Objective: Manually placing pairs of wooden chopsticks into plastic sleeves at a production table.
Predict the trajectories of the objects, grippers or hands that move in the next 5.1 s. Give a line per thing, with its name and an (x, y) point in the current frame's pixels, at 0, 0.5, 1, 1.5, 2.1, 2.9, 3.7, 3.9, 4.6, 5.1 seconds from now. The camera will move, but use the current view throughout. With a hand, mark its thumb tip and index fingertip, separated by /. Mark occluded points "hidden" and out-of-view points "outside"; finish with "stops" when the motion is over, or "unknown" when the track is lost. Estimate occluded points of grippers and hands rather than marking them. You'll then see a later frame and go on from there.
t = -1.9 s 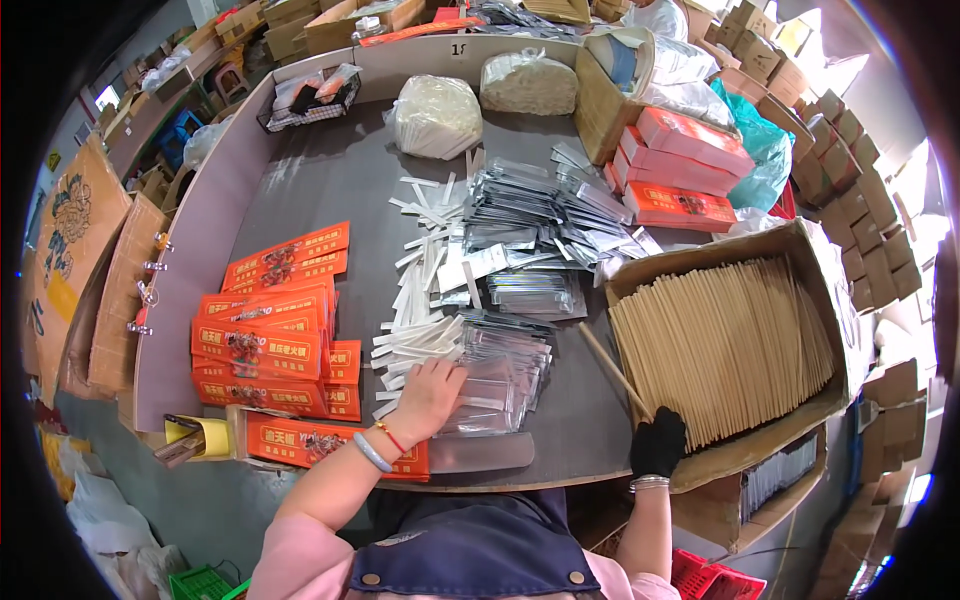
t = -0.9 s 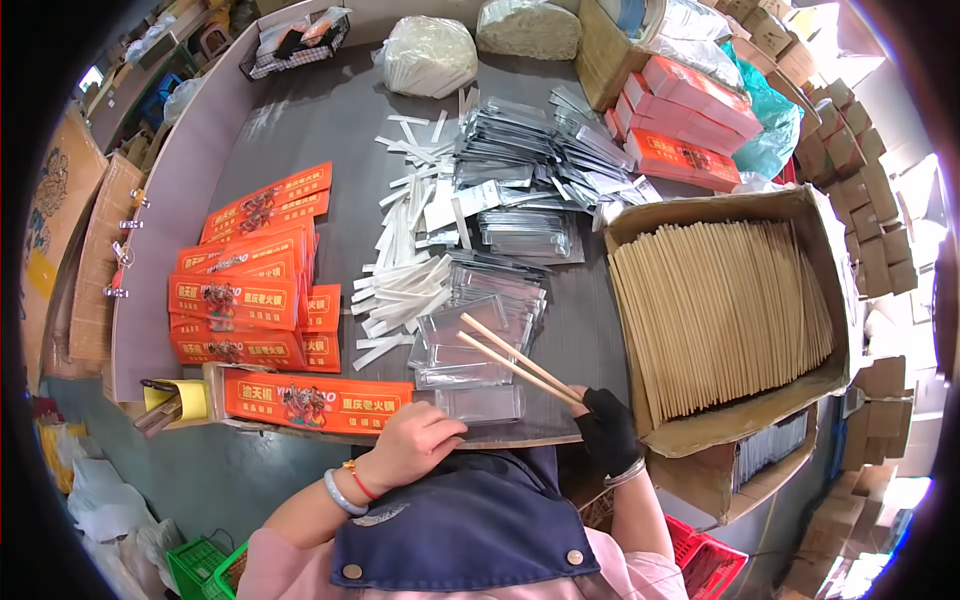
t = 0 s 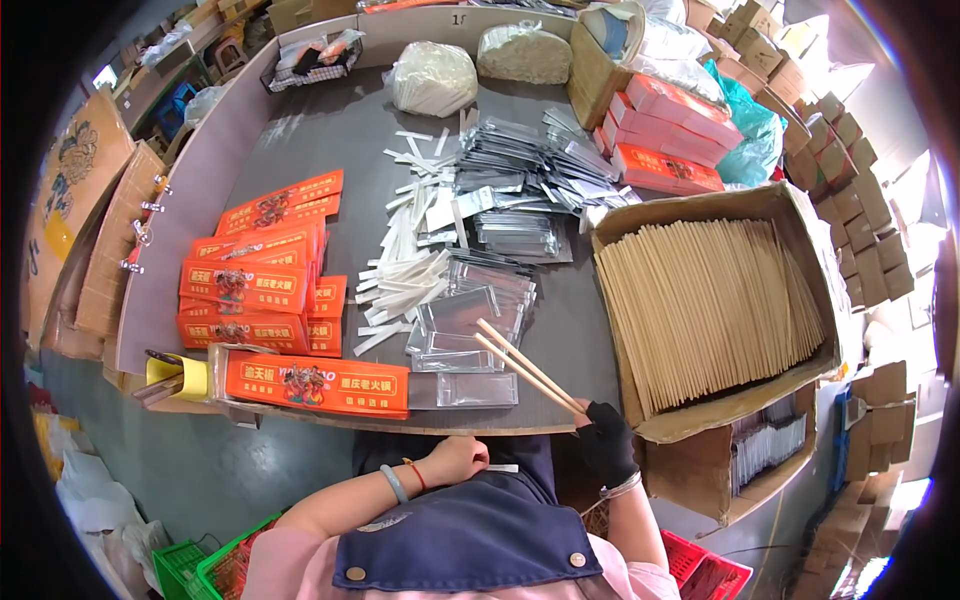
flat metal guide blade: (459, 390) (459, 390) (459, 390) (460, 350) (438, 389) (463, 372) (463, 372) (463, 372) (479, 347) (499, 362)
orange printed sleeve: (317, 384) (317, 384) (334, 388) (294, 329) (236, 287) (236, 287) (236, 287) (236, 287) hidden hidden
orange printed sleeve: hidden hidden hidden (314, 383) (314, 383) (314, 383) (321, 386) (327, 387) (245, 291) (247, 274)
pair of wooden chopsticks: (533, 369) (506, 378) (487, 390) hidden hidden hidden hidden hidden hidden hidden
pair of wooden chopsticks: hidden hidden hidden hidden hidden (601, 323) (464, 402) (482, 395) hidden hidden
small clear packet: hidden hidden hidden hidden hidden (473, 330) (456, 395) (463, 399) hidden hidden
white wrapped toothpick: (499, 468) (467, 388) hidden hidden hidden hidden hidden hidden hidden hidden
left hand: (485, 466)/(484, 463) (441, 401)/(437, 378) (440, 418)/(444, 366) (382, 356)/(386, 345) (414, 399)/(374, 350) (444, 325)/(440, 319) (431, 424)/(429, 373) (429, 421)/(431, 366) (344, 321)/(339, 282) (283, 343)/(246, 272)
right hand: (576, 419)/(576, 402) (563, 407)/(561, 392) (513, 395)/(516, 376) (510, 402)/(523, 360) (487, 429)/(494, 385) (625, 375)/(636, 375) (515, 408)/(509, 391) (522, 394)/(527, 385) (515, 391)/(537, 354) (517, 405)/(541, 369)

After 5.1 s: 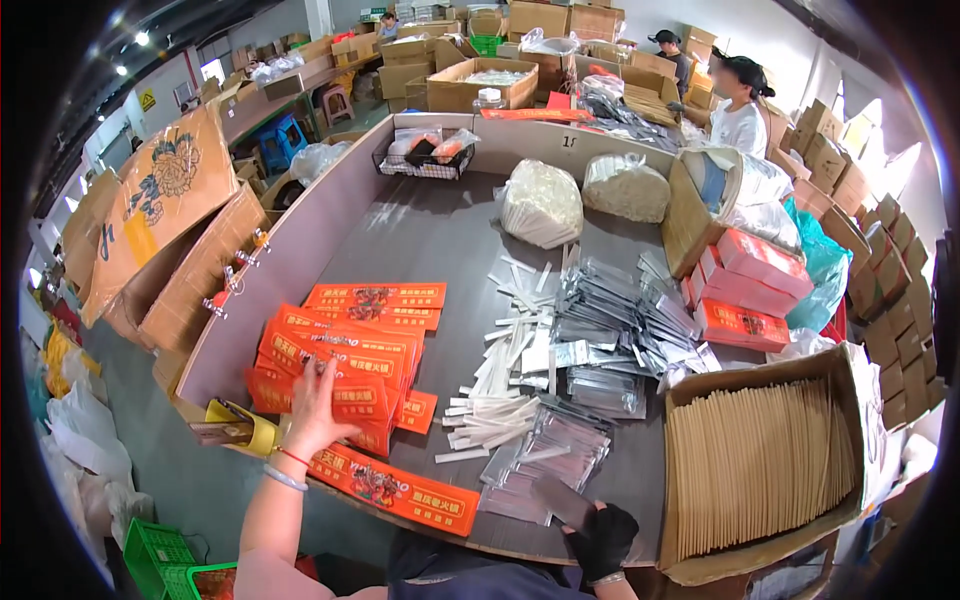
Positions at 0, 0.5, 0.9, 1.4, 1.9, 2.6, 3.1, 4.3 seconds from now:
flat metal guide blade: (562, 501) (562, 500) (562, 500) (556, 499) (562, 503) (518, 524) (525, 518) (525, 518)
pile of orange sleeves: (345, 360) (346, 356) (346, 359) (387, 272) (424, 211) stops
left hand: (357, 433)/(335, 359) (427, 413)/(423, 362) (353, 441)/(337, 360) (406, 326)/(406, 267) (473, 479)/(472, 459) (476, 515)/(448, 466) (529, 472)/(531, 455) (517, 480)/(514, 473)

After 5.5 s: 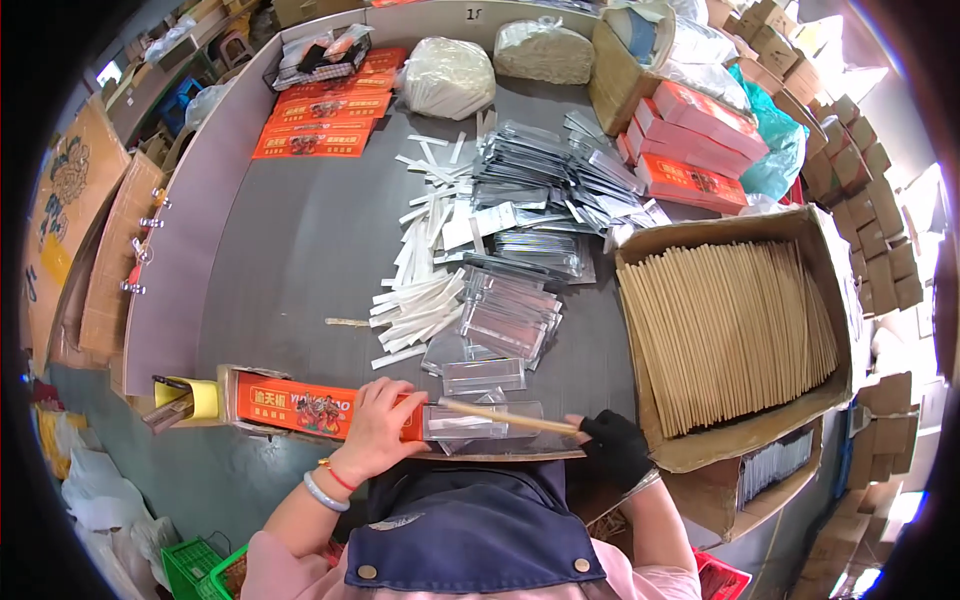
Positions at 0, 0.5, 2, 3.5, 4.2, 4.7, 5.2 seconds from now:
flat metal guide blade: (483, 420) (483, 420) (473, 392) (478, 418) (478, 418) (478, 418) (498, 395)
orange printed sleeve: (329, 411) (319, 413) (264, 269) stops
orange printed sleeve: hidden hidden (323, 412) (323, 412) (324, 412) (358, 414) (273, 305)
pair of wooden chopsticks: (510, 417) (483, 411) hidden hidden hidden hidden hidden
pair of wooden chopsticks: hidden hidden hidden (616, 341) (499, 421) (474, 411) hidden
small clear packet: (465, 421) (446, 415) hidden hidden hidden hidden hidden
small clear packet: hidden hidden hidden (499, 358) (479, 419) hidden hidden
left hand: (427, 446)/(429, 402) (408, 440)/(399, 387) (429, 422)/(393, 380) (476, 360)/(478, 344) (426, 448)/(425, 401) (456, 436)/(463, 388) (382, 386)/(372, 347)
right hand: (589, 426)/(586, 416) (553, 417)/(532, 403) (497, 427)/(512, 385) (639, 396)/(650, 392) (562, 431)/(555, 412) (480, 431)/(484, 403) (523, 428)/(547, 389)

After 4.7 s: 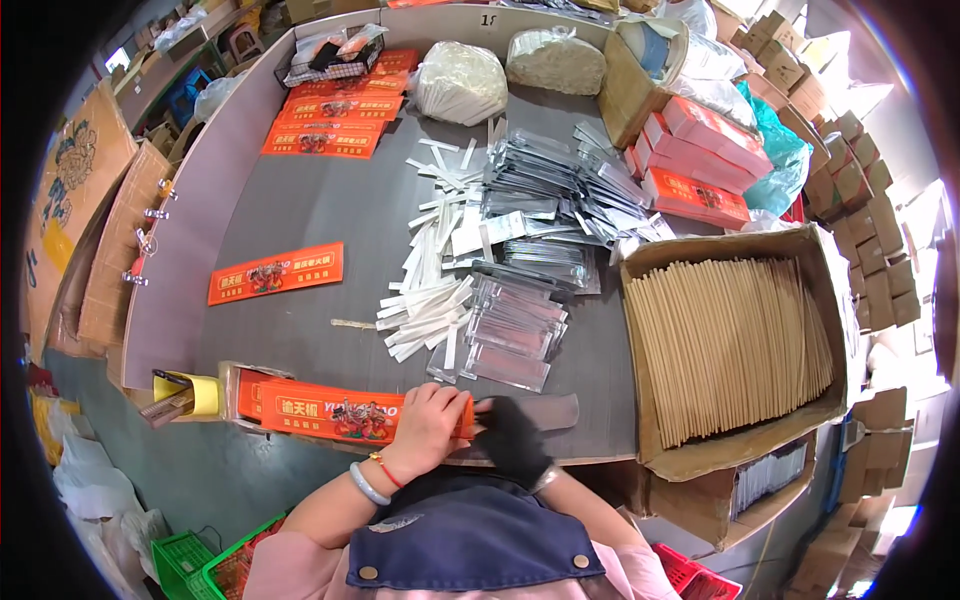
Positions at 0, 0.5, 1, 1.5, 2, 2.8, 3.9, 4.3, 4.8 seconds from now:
flat metal guide blade: (533, 412) (502, 401) (482, 428) (492, 418) (492, 418) (492, 418) (490, 395) (485, 423) (485, 418)
orange printed sleeve: (363, 415) (282, 305) (273, 286) stops
orange printed sleeve: hidden (332, 411) (332, 411) (332, 411) (332, 411) (332, 411) (320, 364) (273, 310) (273, 310)
left hand: (458, 440)/(467, 393) (388, 389)/(380, 350) (428, 424)/(395, 374) (447, 364)/(431, 356) (426, 354)/(424, 355) (483, 388)/(476, 375) (409, 396)/(418, 383) (429, 425)/(389, 372) (443, 388)/(431, 358)
right hand: (481, 436)/(487, 408) (525, 433)/(549, 396) (458, 453)/(469, 409) (653, 402)/(670, 397) (657, 401)/(669, 396) (616, 397)/(613, 384) (517, 433)/(535, 393) (513, 446)/(529, 403) (486, 448)/(469, 355)

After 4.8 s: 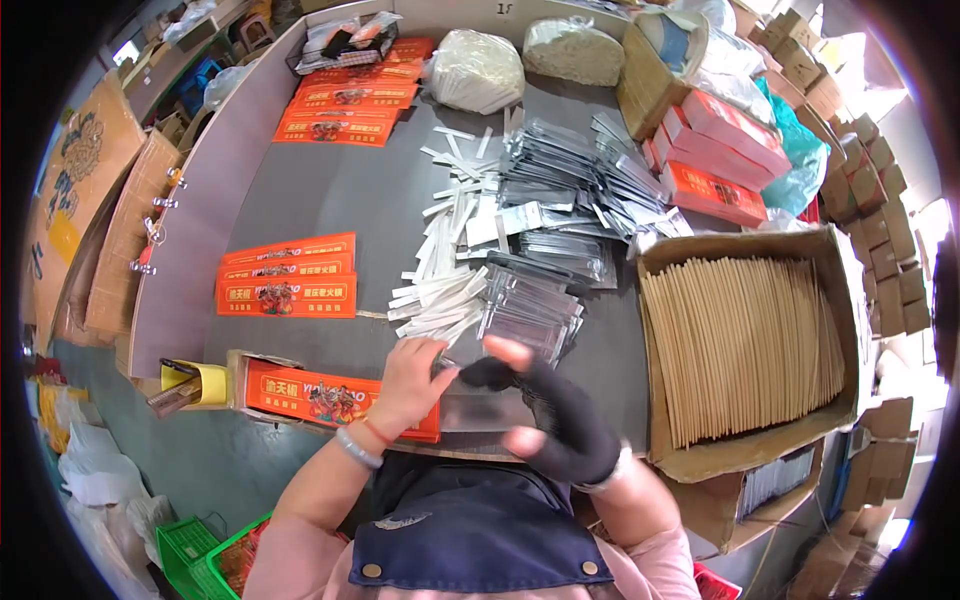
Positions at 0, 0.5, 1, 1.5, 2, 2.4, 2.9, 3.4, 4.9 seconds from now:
orange printed sleeve: (339, 400) (339, 400) (339, 400) (339, 400) (339, 400) (339, 400) (339, 400) (348, 402) (278, 285)
small clear packet: hidden (522, 331) (522, 331) (522, 331) (522, 332) (519, 336) (499, 411) (479, 413) hidden
white wrapped toothpick: hidden hidden hidden (387, 310) (425, 344) (457, 371) (497, 403) (474, 400) hidden
left hand: (458, 378)/(448, 346) (466, 352)/(455, 345) (437, 326)/(433, 327) (435, 323)/(435, 314) (506, 348)/(511, 332) (497, 349)/(506, 328) (477, 422)/(484, 397) (455, 440)/(457, 391) (447, 417)/(408, 363)
right hand: (501, 447)/(488, 348) (779, 584)/(766, 588) (661, 389)/(671, 374) unknown

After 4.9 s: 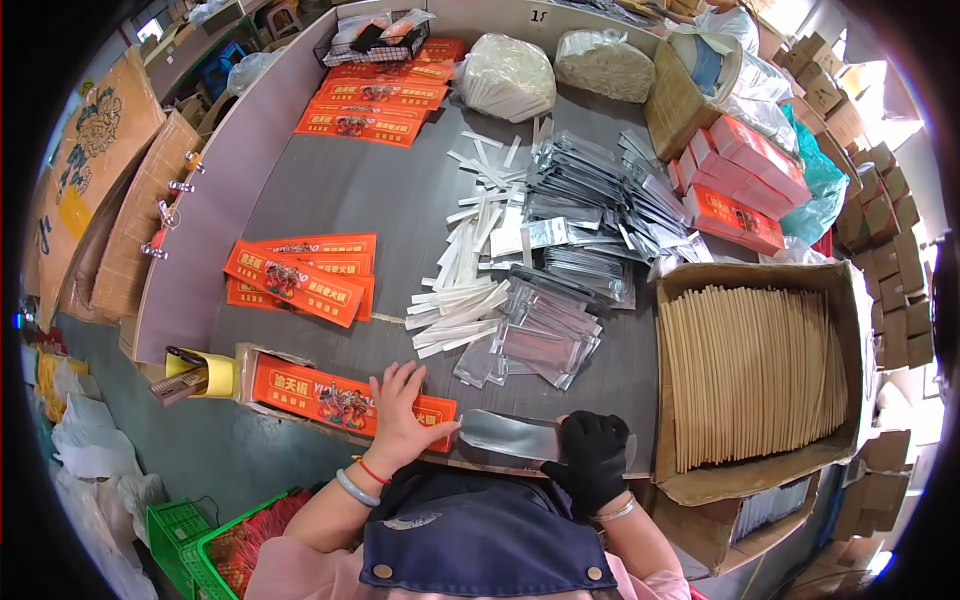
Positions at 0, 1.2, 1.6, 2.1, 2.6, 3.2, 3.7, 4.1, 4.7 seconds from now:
flat metal guide blade: (510, 436) (546, 434) (546, 434) (546, 434) (546, 434) (543, 401) (517, 415) (509, 427) (510, 423)
orange printed sleeve: (351, 403) (351, 403) (351, 403) (351, 403) (368, 409) (325, 357) (295, 278) (306, 279) (306, 279)
pair of wooden chopsticks: hidden (646, 373) (667, 364) (557, 392) (523, 419) hidden hidden hidden hidden
small clear packet: hidden (536, 350) (539, 347) (517, 430) (496, 422) hidden hidden hidden hidden
left hand: (456, 427)/(421, 371) (505, 353)/(515, 332) (511, 351)/(514, 338) (486, 434)/(490, 410) (469, 446)/(479, 401) (414, 347)/(422, 338) (365, 302)/(367, 293) (453, 422)/(421, 371) (442, 342)/(439, 328)
right hand: (540, 465)/(561, 426) (670, 424)/(679, 422) (678, 422)/(685, 420) (615, 433)/(615, 413) (555, 430)/(560, 414) (556, 438)/(582, 401) (541, 447)/(565, 409) (539, 457)/(555, 416) (644, 405)/(665, 400)

